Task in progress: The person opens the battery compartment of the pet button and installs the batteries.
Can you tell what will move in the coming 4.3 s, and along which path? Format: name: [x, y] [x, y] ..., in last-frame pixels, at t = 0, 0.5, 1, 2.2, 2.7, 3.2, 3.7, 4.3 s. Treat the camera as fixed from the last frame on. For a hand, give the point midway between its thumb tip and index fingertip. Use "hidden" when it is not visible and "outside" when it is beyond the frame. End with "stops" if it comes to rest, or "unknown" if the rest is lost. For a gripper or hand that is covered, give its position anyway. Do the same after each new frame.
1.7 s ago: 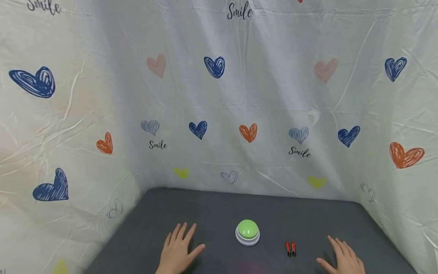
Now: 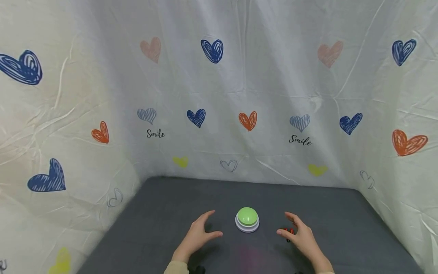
left hand: [206, 217] [214, 216] [218, 213] [229, 218] [228, 218] [229, 217] [228, 213] [227, 212]
right hand: [266, 217] [256, 215] [247, 217] [238, 219] [239, 219] [239, 217] [241, 212] [239, 218]

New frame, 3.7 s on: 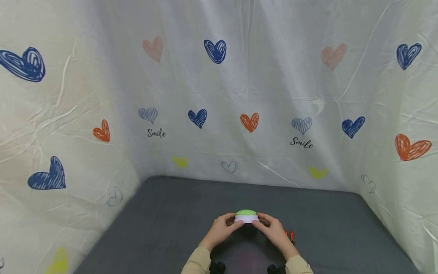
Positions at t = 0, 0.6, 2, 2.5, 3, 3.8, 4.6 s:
green and white pet button: [246, 217] [245, 218] [249, 231] [248, 233] [247, 234] stops
white battery cover: hidden [247, 222] [249, 237] [249, 238] [247, 239] stops
left hand: [228, 214] [227, 213] [231, 229] stops
right hand: [241, 214] [239, 220] [240, 232] [239, 233] [237, 234] [237, 234] [233, 240]

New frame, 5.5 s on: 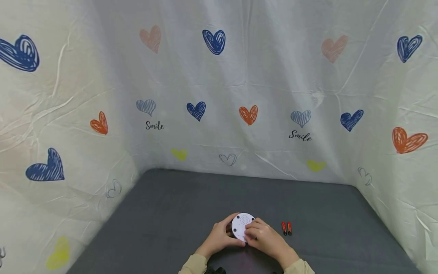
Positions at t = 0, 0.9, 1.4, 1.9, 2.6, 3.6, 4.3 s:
white battery cover: [242, 232] [242, 231] [242, 231] [242, 231] [243, 229] [308, 219] [315, 229]
right hand: [232, 233] [234, 230] [232, 230] [231, 230] [233, 229] [294, 218] [301, 226]

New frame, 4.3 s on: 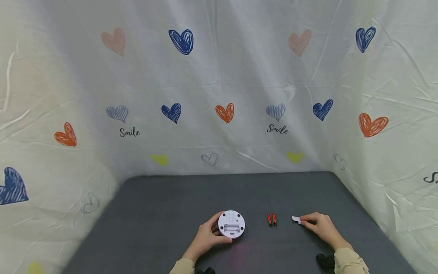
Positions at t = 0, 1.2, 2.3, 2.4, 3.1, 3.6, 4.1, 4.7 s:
red and black battery: [274, 220] [274, 220] [274, 217] [274, 218] [273, 217] [261, 215] [241, 221] [229, 228]
right hand: [284, 218] [266, 209] [258, 215] [258, 215] [260, 216] [248, 214] [228, 220] [217, 227]

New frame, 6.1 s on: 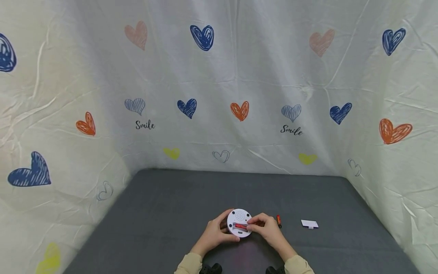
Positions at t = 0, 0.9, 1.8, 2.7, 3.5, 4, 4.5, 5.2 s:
right hand: [234, 221] [233, 222] [232, 221] [233, 220] [253, 212] [261, 213] [263, 216] [264, 217]

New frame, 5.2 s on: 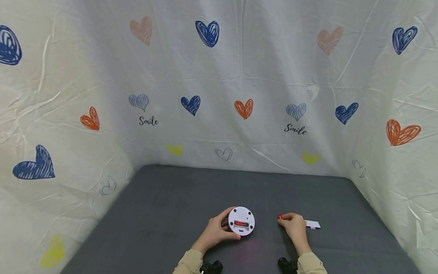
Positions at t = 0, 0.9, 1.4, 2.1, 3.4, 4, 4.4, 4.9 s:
red and black battery: [280, 218] [260, 213] [249, 214] [244, 215] [239, 223] [239, 224] [237, 224] hidden
right hand: [265, 217] [246, 211] [234, 212] [230, 213] [223, 220] [222, 221] stops

